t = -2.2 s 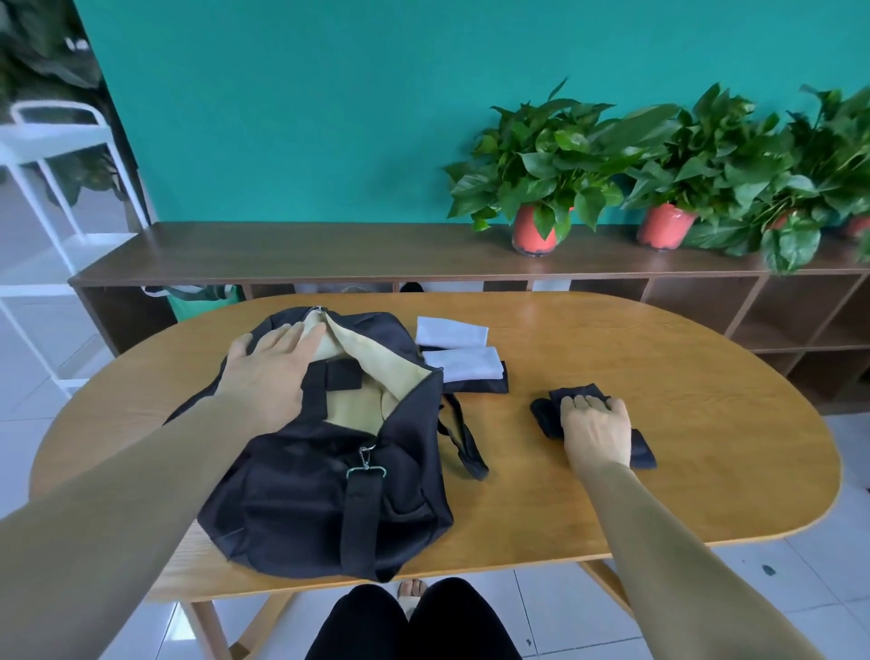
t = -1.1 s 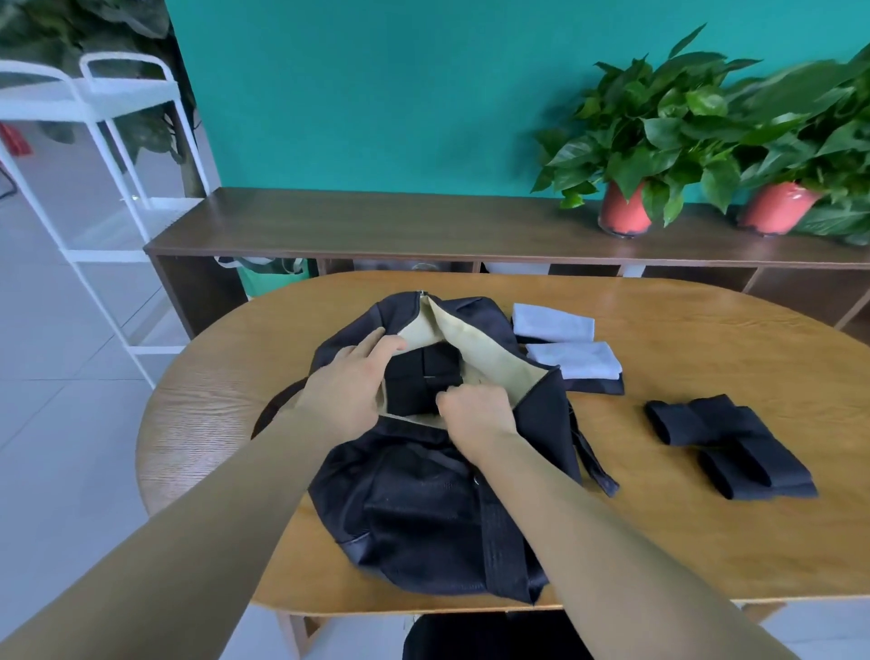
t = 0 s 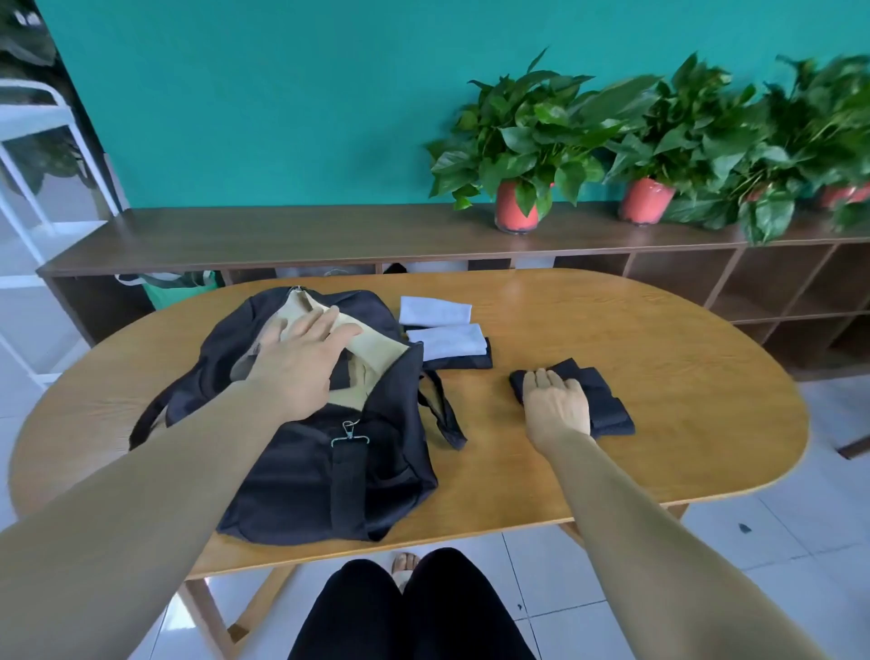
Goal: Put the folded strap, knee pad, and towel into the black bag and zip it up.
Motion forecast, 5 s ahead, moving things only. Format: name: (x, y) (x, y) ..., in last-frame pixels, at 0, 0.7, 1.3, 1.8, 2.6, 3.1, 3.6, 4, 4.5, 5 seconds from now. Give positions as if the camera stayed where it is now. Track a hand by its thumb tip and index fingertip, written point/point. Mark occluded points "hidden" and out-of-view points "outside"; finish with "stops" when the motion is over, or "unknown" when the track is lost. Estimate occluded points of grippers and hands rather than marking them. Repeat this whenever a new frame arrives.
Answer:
folded black strap: (527, 385) (486, 345) (302, 345) (298, 350) hidden hidden hidden hidden hidden hidden
folded black strap: (608, 412) (608, 412) (608, 412) (608, 412) (608, 412) (605, 411) (603, 409) (504, 326) (313, 352) (314, 341)
left hand: (317, 366)/(356, 319) (241, 360)/(280, 310) (236, 365)/(255, 312) (246, 362)/(253, 302) (267, 363)/(287, 311) (325, 379)/(349, 329) (302, 375)/(328, 320) (247, 361)/(275, 305) (236, 351)/(260, 307) (243, 368)/(255, 298)
right hand: (538, 406)/(532, 370) (514, 393)/(504, 375) (315, 392)/(300, 378) (293, 380)/(288, 367) (369, 383)/(350, 364) (582, 451)/(578, 410) (620, 475)/(600, 449) (535, 359)/(515, 338) (333, 363)/(320, 371) (329, 390)/(321, 373)

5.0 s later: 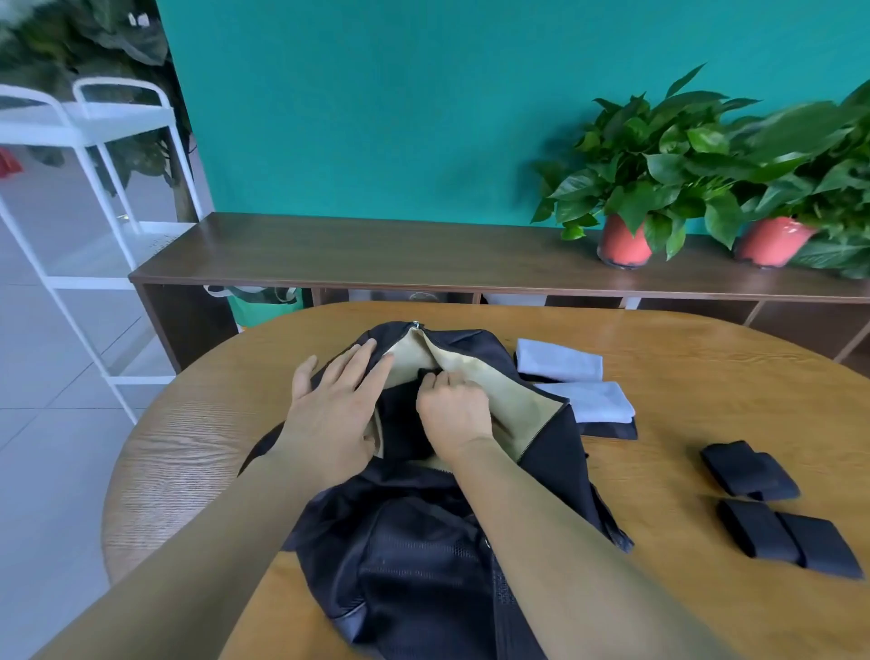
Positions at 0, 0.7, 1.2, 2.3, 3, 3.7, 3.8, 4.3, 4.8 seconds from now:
black duffel bag with beige lining: (435, 483) (430, 487) (434, 490) (434, 490) (436, 490) (455, 506) stops
folded black strap: (759, 529) (759, 529) hidden (491, 423) (424, 427) hidden hidden hidden hidden
folded black strap: (822, 544) (822, 544) (822, 544) (822, 544) (822, 544) (822, 544) (822, 544) (806, 550) (635, 447)
left hand: (368, 426)/(389, 344) (373, 430)/(406, 366) (420, 455)/(447, 384) (374, 441)/(389, 373) (368, 455)/(382, 373) (423, 448)/(445, 379) (448, 459)/(471, 390) (506, 483)/(536, 415) (402, 454)/(412, 388)
right hand: (450, 452)/(444, 431) (457, 415)/(440, 383) (756, 549)/(752, 479) (533, 440)/(498, 450) (411, 491)/(405, 477) (647, 477)/(623, 456) (712, 527)/(703, 488) (831, 584)/(808, 570) (687, 529)/(674, 507)

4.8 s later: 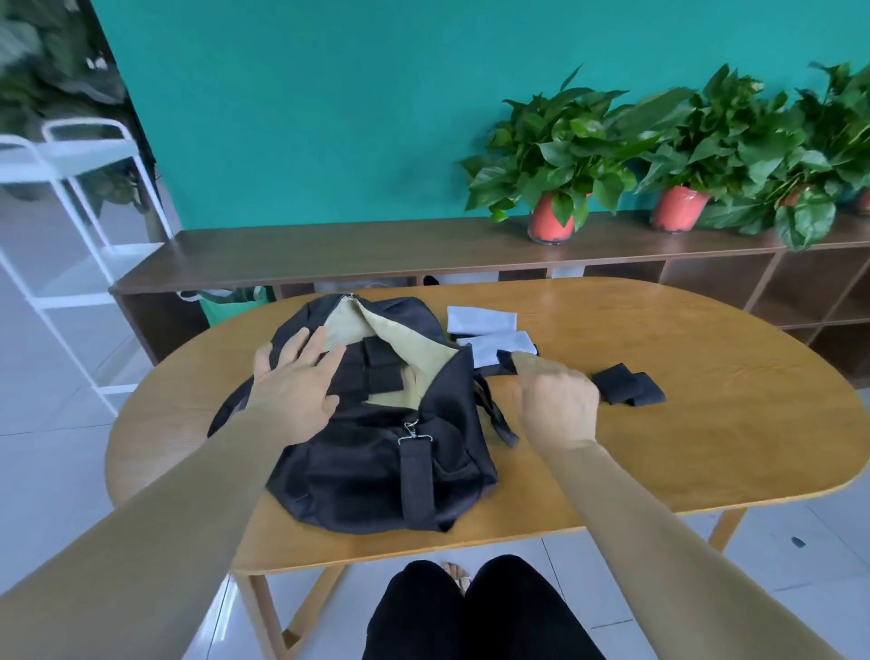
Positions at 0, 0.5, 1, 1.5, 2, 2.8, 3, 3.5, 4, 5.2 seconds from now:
folded black strap: (510, 362) (387, 375) (384, 375) hidden hidden hidden hidden hidden hidden hidden
folded black strap: (614, 382) (614, 382) (614, 382) (614, 382) (600, 373) (575, 357) (487, 326) (348, 343) (350, 357) hidden
left hand: (334, 386)/(340, 337) (314, 375)/(322, 325) (318, 392)/(322, 328) (329, 379)/(337, 322) (401, 387)/(417, 333) (361, 362)/(374, 316) (318, 360)/(331, 321) (302, 366)/(310, 319) (307, 374)/(311, 323) (401, 383)/(415, 334)
right hand: (545, 413)/(528, 394) (406, 410)/(385, 395) (397, 416)/(386, 401) (413, 389)/(396, 364) (590, 400)/(575, 364) (611, 401)/(593, 381) (529, 353)/(508, 346) (360, 360)/(349, 365) (351, 406)/(349, 386) (641, 416)/(629, 390)

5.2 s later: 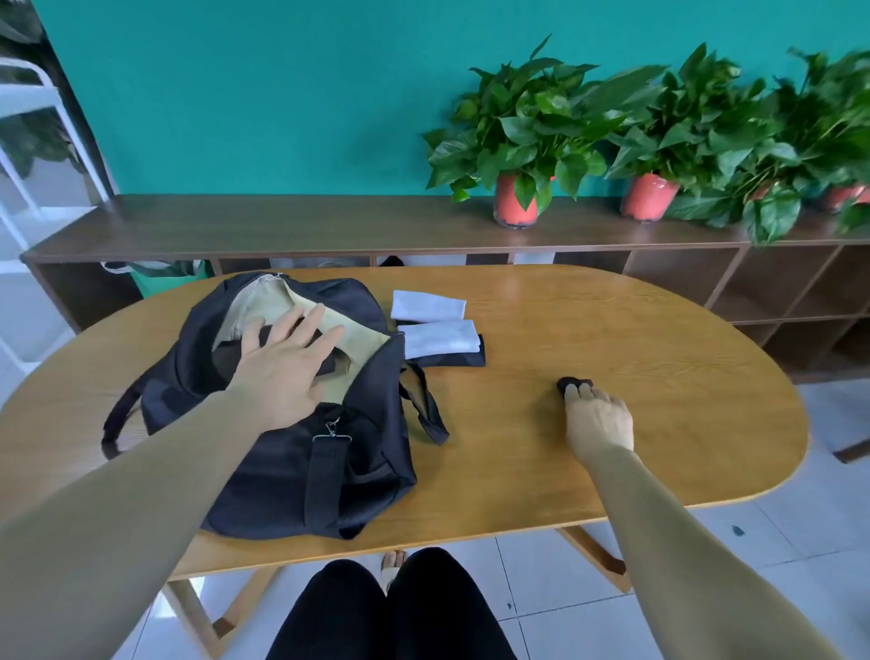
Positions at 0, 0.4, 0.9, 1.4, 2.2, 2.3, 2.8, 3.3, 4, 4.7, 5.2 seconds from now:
folded black strap: (576, 391) (516, 381) (305, 324) (293, 331) (298, 336) (293, 334) (297, 337) (288, 336) hidden hidden hidden
left hand: (321, 375)/(341, 321) (281, 365)/(297, 307) (216, 344)/(230, 287) (221, 344)/(236, 290) (224, 350)/(232, 293) (224, 350)/(232, 293) (229, 356)/(234, 298) (215, 344)/(230, 296) (241, 391)/(283, 347) (353, 315)/(394, 290) (393, 310)/(415, 298)
right hand: (581, 415)/(572, 387) (543, 408)/(521, 382) (340, 363)/(318, 346) (307, 379)/(299, 352) (308, 359)/(308, 353) (308, 357)/(309, 357) (288, 349)/(305, 320) (258, 419)/(293, 398) (311, 387)/(330, 386) (465, 325)/(459, 332) (459, 311)/(467, 315)

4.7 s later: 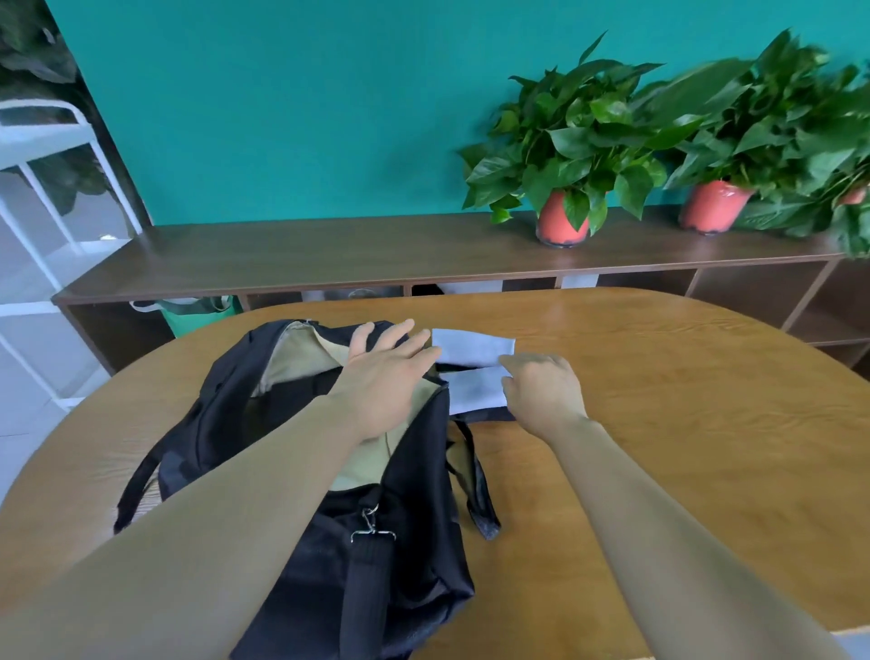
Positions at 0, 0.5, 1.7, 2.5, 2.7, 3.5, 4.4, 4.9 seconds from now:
folded light blue towel: (472, 347) (482, 349) (480, 336) (354, 410) (333, 444) (324, 464) (311, 476) (309, 484)
left hand: (391, 371)/(437, 339) (434, 355)/(458, 338) (437, 343)/(449, 329) (306, 413)/(272, 383) (283, 448)/(263, 410) (285, 485)/(291, 435) (247, 515)/(257, 497) (263, 534)/(269, 511)
right hand: (519, 376)/(511, 383) (509, 353)/(517, 357) (516, 342)/(518, 319) (405, 415)/(403, 377) (396, 439)/(378, 411) (359, 484)/(351, 489) (351, 474)/(332, 472) (345, 487)/(331, 488)

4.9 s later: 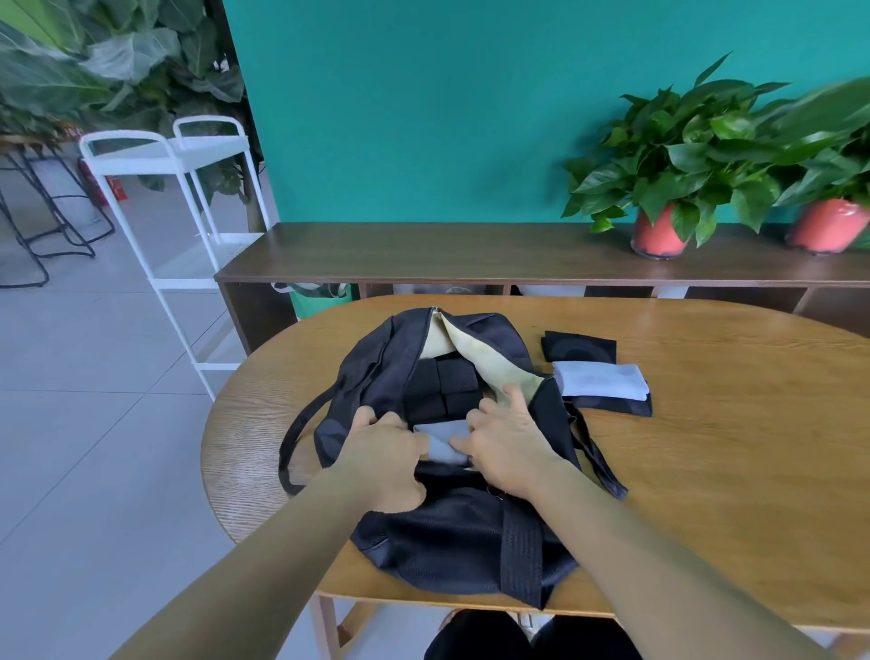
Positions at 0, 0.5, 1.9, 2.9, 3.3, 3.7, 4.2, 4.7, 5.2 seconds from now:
folded light blue towel: (443, 441) (440, 440) (457, 446) (475, 451) (475, 451) (475, 451) (475, 451) (475, 451) hidden
folded light blue towel: (601, 381) (601, 381) (601, 381) (601, 381) (605, 377) (604, 374) (630, 351) (490, 414) (471, 456)
left hand: (415, 473)/(416, 456) (410, 469)/(429, 450) (421, 503)/(422, 488) (570, 374)/(576, 374) (573, 365)/(557, 357) (573, 366)/(564, 359) (604, 337)/(597, 337) (455, 412)/(441, 423) (439, 434)/(414, 456)
right hand: (479, 445)/(464, 445) (476, 449)/(426, 390) (505, 504)/(514, 497) (631, 407)/(616, 398) (651, 377)/(659, 391) (644, 385)/(648, 393) (657, 345)/(661, 354) (541, 399)/(537, 372) (524, 445)/(507, 432)

